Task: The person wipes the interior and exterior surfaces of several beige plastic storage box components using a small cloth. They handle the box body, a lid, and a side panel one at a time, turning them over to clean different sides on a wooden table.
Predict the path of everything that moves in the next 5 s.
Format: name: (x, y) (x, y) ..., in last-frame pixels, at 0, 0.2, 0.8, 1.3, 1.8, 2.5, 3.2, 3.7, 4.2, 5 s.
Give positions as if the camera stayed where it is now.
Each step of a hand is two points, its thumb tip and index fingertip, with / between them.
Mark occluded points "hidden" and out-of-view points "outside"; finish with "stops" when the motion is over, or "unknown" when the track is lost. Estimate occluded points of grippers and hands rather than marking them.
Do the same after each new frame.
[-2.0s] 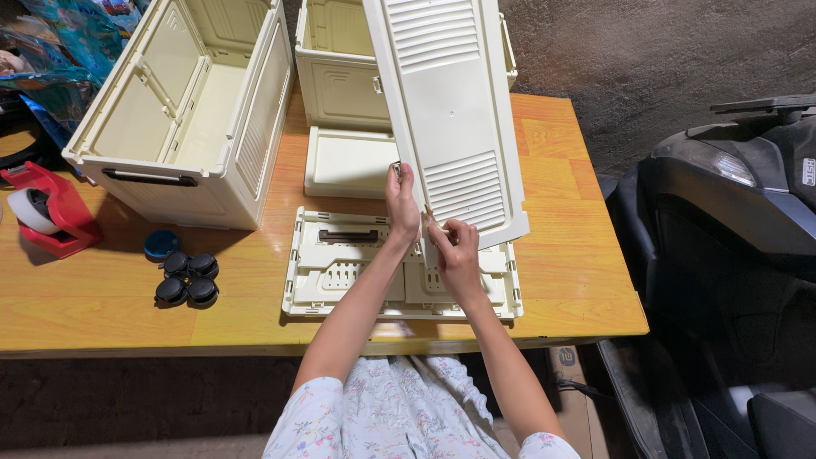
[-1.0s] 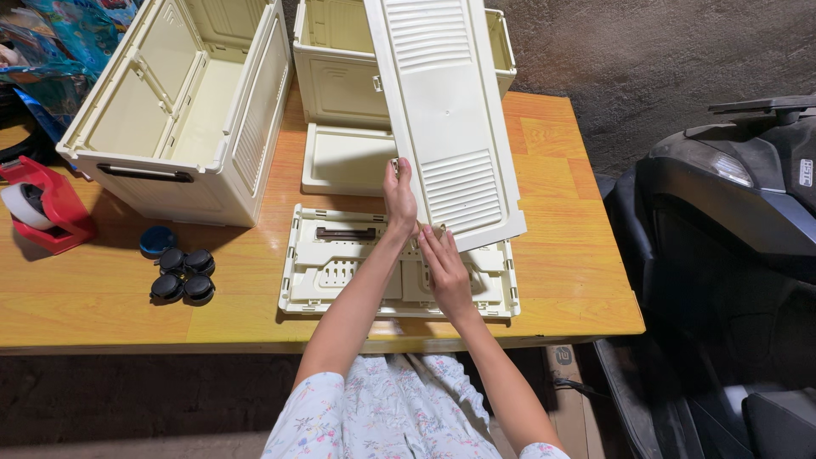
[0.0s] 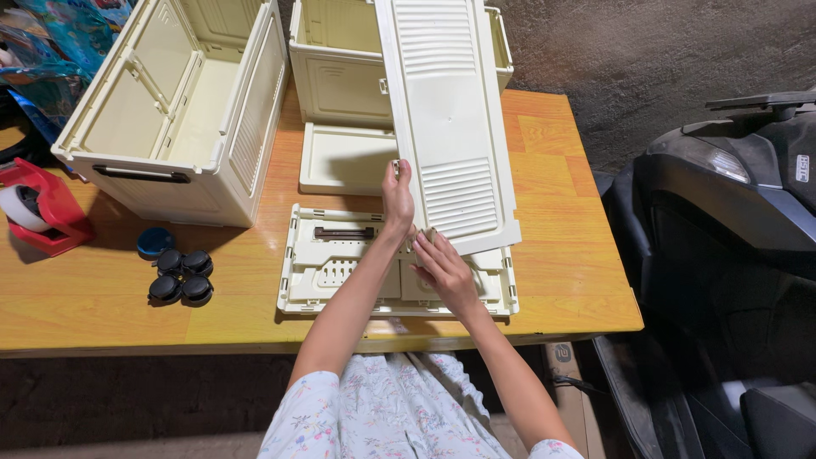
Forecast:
beige ribbed plastic panel: (449, 117) (444, 108) (456, 123) (456, 123) (438, 117) (449, 127) (446, 126) (458, 135) (466, 142) (443, 122)
small tan cloth: (430, 236) (413, 266) (429, 234) (451, 251) (495, 234) (462, 235) (476, 223) (449, 223) (474, 211) (468, 237)
left hand: (402, 158)/(413, 164) (401, 156)/(407, 152) (407, 163)/(416, 172) (401, 161)/(411, 171) (392, 160)/(402, 155) (399, 170)/(409, 167) (396, 172)/(406, 176) (404, 174)/(412, 186) (411, 179)/(417, 194) (394, 170)/(404, 175)
right hand: (416, 263)/(415, 242) (422, 279)/(415, 269) (422, 250)/(424, 233) (460, 254)/(450, 240) (469, 246)/(472, 229) (465, 246)/(466, 230) (481, 235)/(481, 220) (448, 223)/(449, 209) (469, 209)/(472, 195) (470, 245)/(468, 235)

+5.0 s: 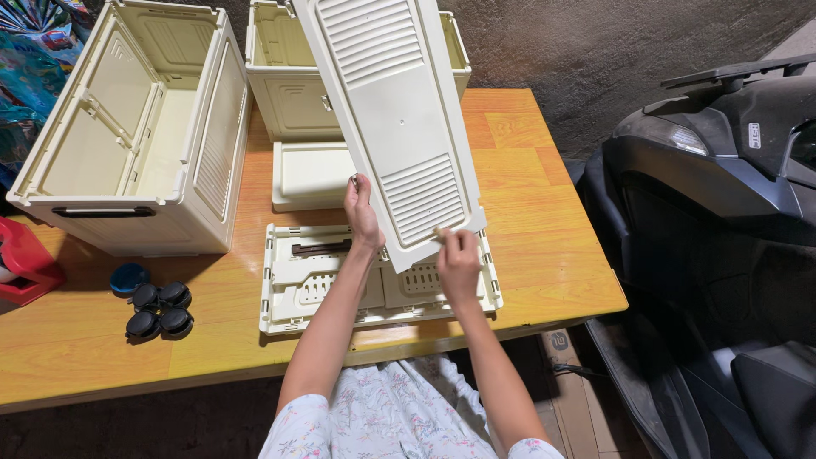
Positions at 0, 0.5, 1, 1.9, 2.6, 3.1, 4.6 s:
beige ribbed plastic panel: (403, 122) (400, 126) (436, 143) (417, 158) (456, 198) (461, 206) (430, 179)
small tan cloth: (442, 233) (480, 220) (509, 232) (484, 226) (434, 210) (485, 175) (444, 240)
left hand: (360, 176)/(372, 179) (361, 180)/(374, 184) (385, 182)/(392, 194) (373, 188)/(387, 195) (407, 213)/(429, 215) (409, 216)/(428, 216) (367, 192)/(392, 187)
right hand: (446, 241)/(442, 231) (469, 228)/(478, 212) (503, 217)/(491, 240) (472, 226)/(486, 205) (425, 217)/(450, 182) (475, 189)/(486, 179) (446, 258)/(444, 240)

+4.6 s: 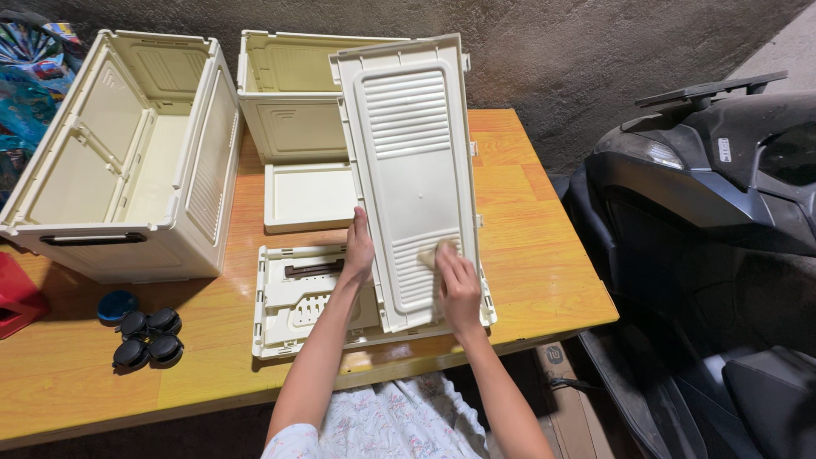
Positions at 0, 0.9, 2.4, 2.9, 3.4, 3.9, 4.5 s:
beige ribbed plastic panel: (420, 195) (438, 191) (411, 191) (454, 229) (453, 243) (452, 244) (425, 268)
small tan cloth: (435, 254) (398, 208) (392, 266) (424, 184) (438, 140) (449, 104) (416, 139)
left hand: (359, 209)/(382, 204) (372, 199)/(397, 201) (348, 202)/(357, 198) (388, 233)/(402, 226) (395, 237)/(409, 243) (392, 240)/(408, 233) (389, 142)/(403, 145)
right hand: (437, 272)/(435, 254) (392, 250)/(389, 225) (406, 278)/(399, 262) (404, 213)/(406, 189) (422, 173)/(423, 149) (445, 115)/(455, 105) (420, 155)/(421, 147)

